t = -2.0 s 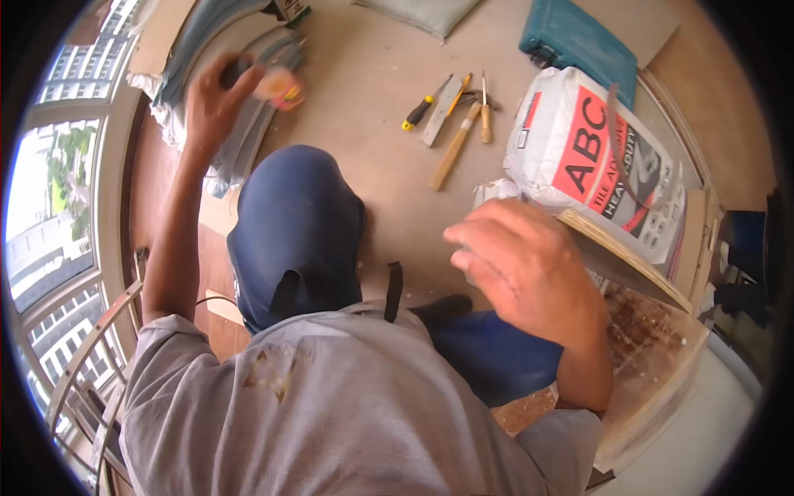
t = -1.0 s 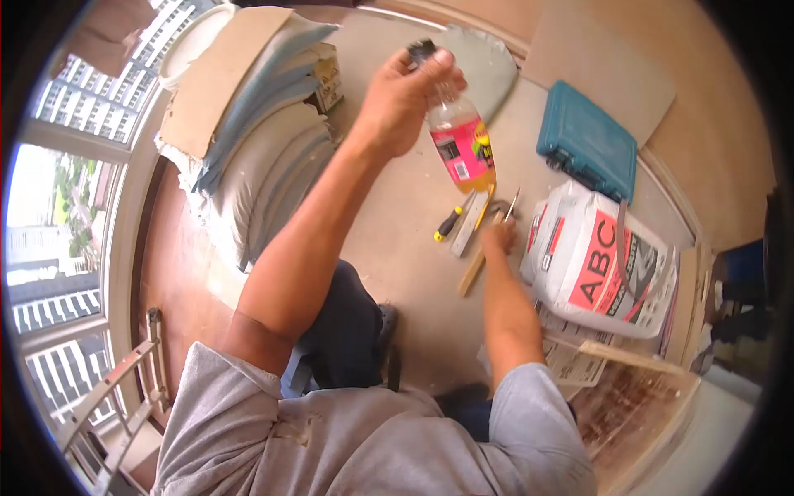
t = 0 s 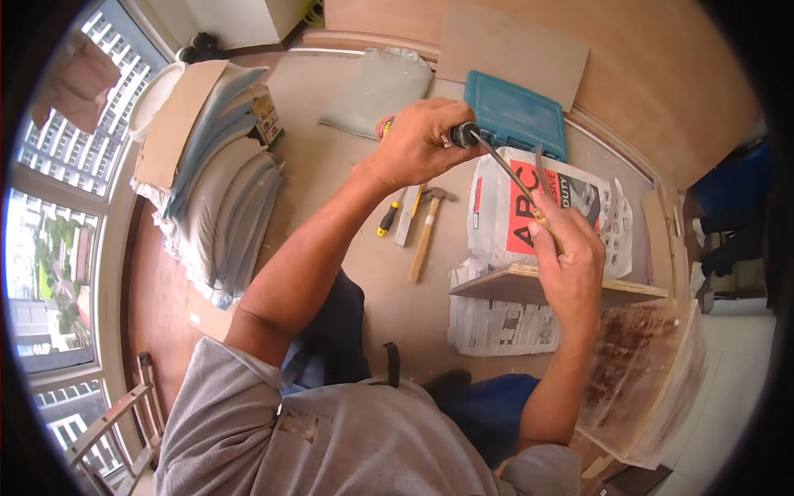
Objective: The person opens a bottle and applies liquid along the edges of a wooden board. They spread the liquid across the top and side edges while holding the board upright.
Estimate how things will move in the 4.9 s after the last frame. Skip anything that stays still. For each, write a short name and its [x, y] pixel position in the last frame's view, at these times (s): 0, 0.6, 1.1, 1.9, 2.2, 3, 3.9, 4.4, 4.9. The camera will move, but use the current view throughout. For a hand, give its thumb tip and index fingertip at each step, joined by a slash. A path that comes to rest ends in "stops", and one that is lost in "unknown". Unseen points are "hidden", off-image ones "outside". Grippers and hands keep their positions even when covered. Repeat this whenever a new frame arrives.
plastic soda bottle with pink label: [416, 129] [441, 132] [411, 132] [399, 130] [397, 131] [399, 129] [414, 143] [375, 111] [392, 124]
wooden-handled chisel: [531, 205] [557, 226] [529, 218] [517, 215] [516, 215] [514, 208] [517, 205] [502, 215] [441, 250]
left hand: [483, 149]/[464, 131] [489, 148]/[455, 137] [496, 175]/[452, 137] [492, 170]/[440, 131] [491, 175]/[439, 137] [470, 187]/[443, 146] [461, 165]/[449, 157] [384, 57]/[374, 56] [342, 59]/[365, 62]
right hand: [538, 225]/[539, 193] [568, 244]/[569, 216] [536, 234]/[538, 209] [516, 229]/[521, 203] [518, 230]/[520, 203] [523, 227]/[519, 201] [522, 223]/[518, 211] [498, 219]/[505, 187] [431, 244]/[440, 239]

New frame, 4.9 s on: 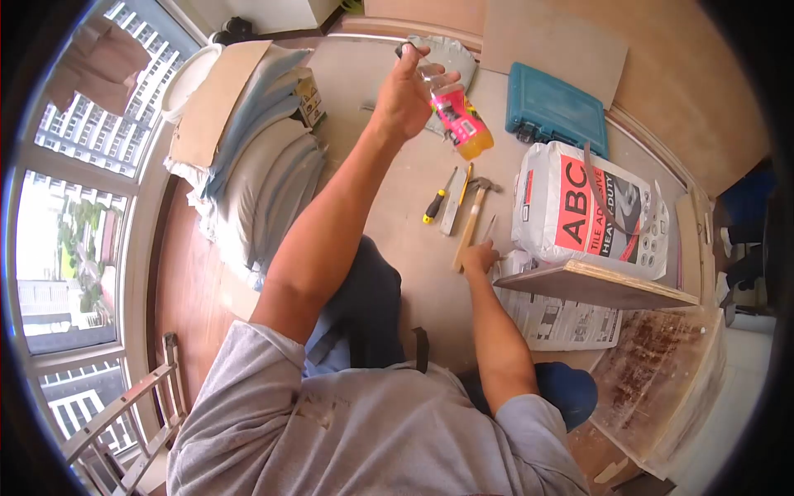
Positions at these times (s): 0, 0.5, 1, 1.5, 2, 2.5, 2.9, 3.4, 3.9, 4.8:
plastic soda bottle with pink label: [454, 112] [504, 119] [563, 157] [614, 194] [605, 188] [622, 182] [616, 193] [639, 148] [673, 233] [660, 221]
wooden-handled chisel: [485, 242] [475, 258] stops
left hand: [405, 41]/[426, 47] [472, 27]/[494, 32] [589, 110]/[580, 124] [633, 119]/[635, 145] [652, 139]/[628, 157] [646, 163]/[633, 164] [620, 138]/[622, 149] [610, 103]/[630, 113] [680, 164]/[691, 190] [670, 159]/[676, 190]
right hand: [476, 235]/[484, 231] [486, 150]/[519, 116] [547, 185]/[572, 157] [648, 213]/[596, 184] [609, 191]/[593, 174] [602, 202]/[609, 184] [604, 206]/[620, 202] [624, 212]/[615, 222] [679, 273]/[667, 254] [655, 248]/[656, 238]

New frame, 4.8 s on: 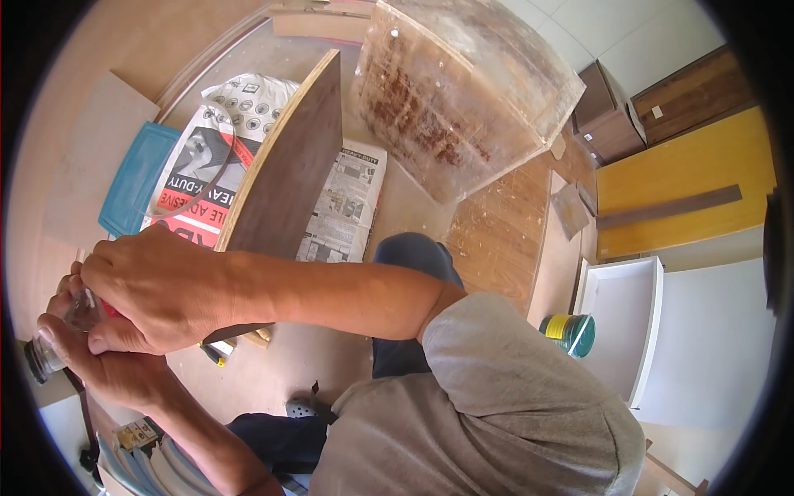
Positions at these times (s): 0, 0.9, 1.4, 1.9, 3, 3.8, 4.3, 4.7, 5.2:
plastic soda bottle with pink label: [97, 310] [59, 284] [59, 298] [77, 337] hidden [39, 290] [82, 424] [343, 376] [410, 79]
green can with yellow label: [568, 332] [568, 332] [566, 322] [567, 320] [569, 317] [424, 343] [422, 341] hidden hidden
right hand: [111, 347]/[119, 293] [588, 280]/[601, 287] [568, 326]/[584, 329] [566, 321]/[571, 323] [605, 318]/[599, 325] [507, 333]/[503, 339] [489, 166]/[487, 166] [449, 358]/[293, 281] [452, 49]/[343, 59]

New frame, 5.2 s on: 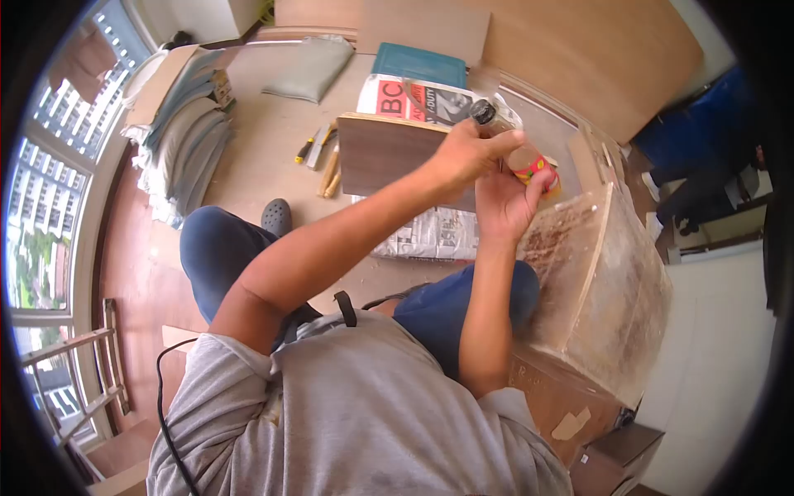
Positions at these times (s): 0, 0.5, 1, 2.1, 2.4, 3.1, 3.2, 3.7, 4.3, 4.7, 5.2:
plastic soda bottle with pink label: [521, 155] [549, 112] [519, 80] [444, 29] [438, 37] [512, 104] [516, 102] [529, 103] [512, 104] [501, 100] [528, 114]
dark brown plywood board: [397, 155] [436, 163] [415, 162] [415, 162] [415, 162] [415, 162] [402, 163] [404, 163] [402, 162] [402, 163] [411, 162]
left hand: [519, 127]/[516, 141] [380, 118]/[372, 104] [403, 107]/[387, 67] [448, 44]/[460, 32] [442, 50]/[453, 37] [339, 86]/[342, 86] [337, 100]/[343, 101] [364, 138]/[358, 122] stops
right hand: [552, 171]/[520, 132] [566, 95]/[561, 96] [520, 58]/[521, 63] [427, 14]/[441, 20] [423, 24]/[440, 31] [522, 80]/[515, 88] [524, 78]/[521, 86] [534, 79]/[530, 91] [504, 85]/[512, 89] [487, 88]/[502, 87] [514, 99]/[529, 99]

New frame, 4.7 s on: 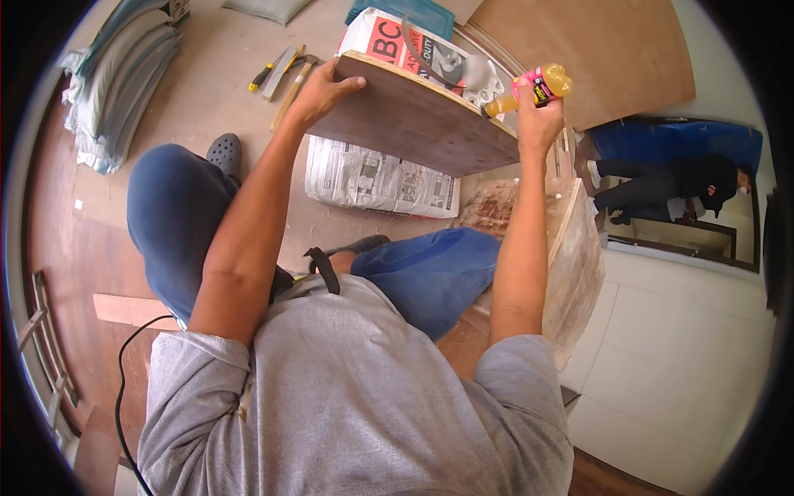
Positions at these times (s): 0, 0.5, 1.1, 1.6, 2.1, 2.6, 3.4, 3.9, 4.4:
plastic soda bottle with pink label: [531, 91] [547, 111] [557, 131] [557, 136] [569, 147] [572, 153] [582, 163] [584, 172] [581, 161]
dark brown plywood board: [407, 120] [417, 122] [433, 128] [431, 129] [443, 135] [446, 140] [451, 142] stops
right hand: [524, 75]/[534, 78] [541, 93]/[551, 96] [553, 114]/[563, 116] [552, 116]/[562, 116] [566, 129]/[577, 132] [572, 140]/[582, 144] [579, 151]/[587, 156] [585, 160]/[596, 166] [575, 148]/[585, 151]

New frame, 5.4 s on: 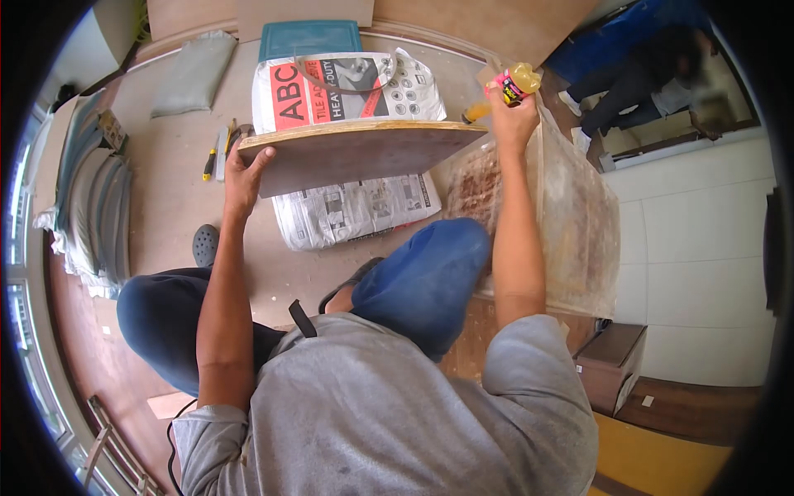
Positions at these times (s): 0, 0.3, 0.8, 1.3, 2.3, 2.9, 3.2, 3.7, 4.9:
plastic soda bottle with pink label: [506, 91] [522, 100] [495, 92] [502, 97] [507, 93] [534, 108] [521, 102] [486, 91] [402, 77]
dark brown plywood board: [357, 155] [358, 154] [357, 154] [356, 154] [358, 154] [357, 154] [359, 154] [354, 154] [341, 153]
right hand: [492, 82]/[509, 81] [507, 86]/[522, 85] [482, 82]/[495, 77] [487, 86]/[501, 80] [497, 85]/[513, 82] [521, 94]/[537, 94] [510, 91]/[525, 90] [474, 84]/[492, 78] [386, 72]/[402, 59]

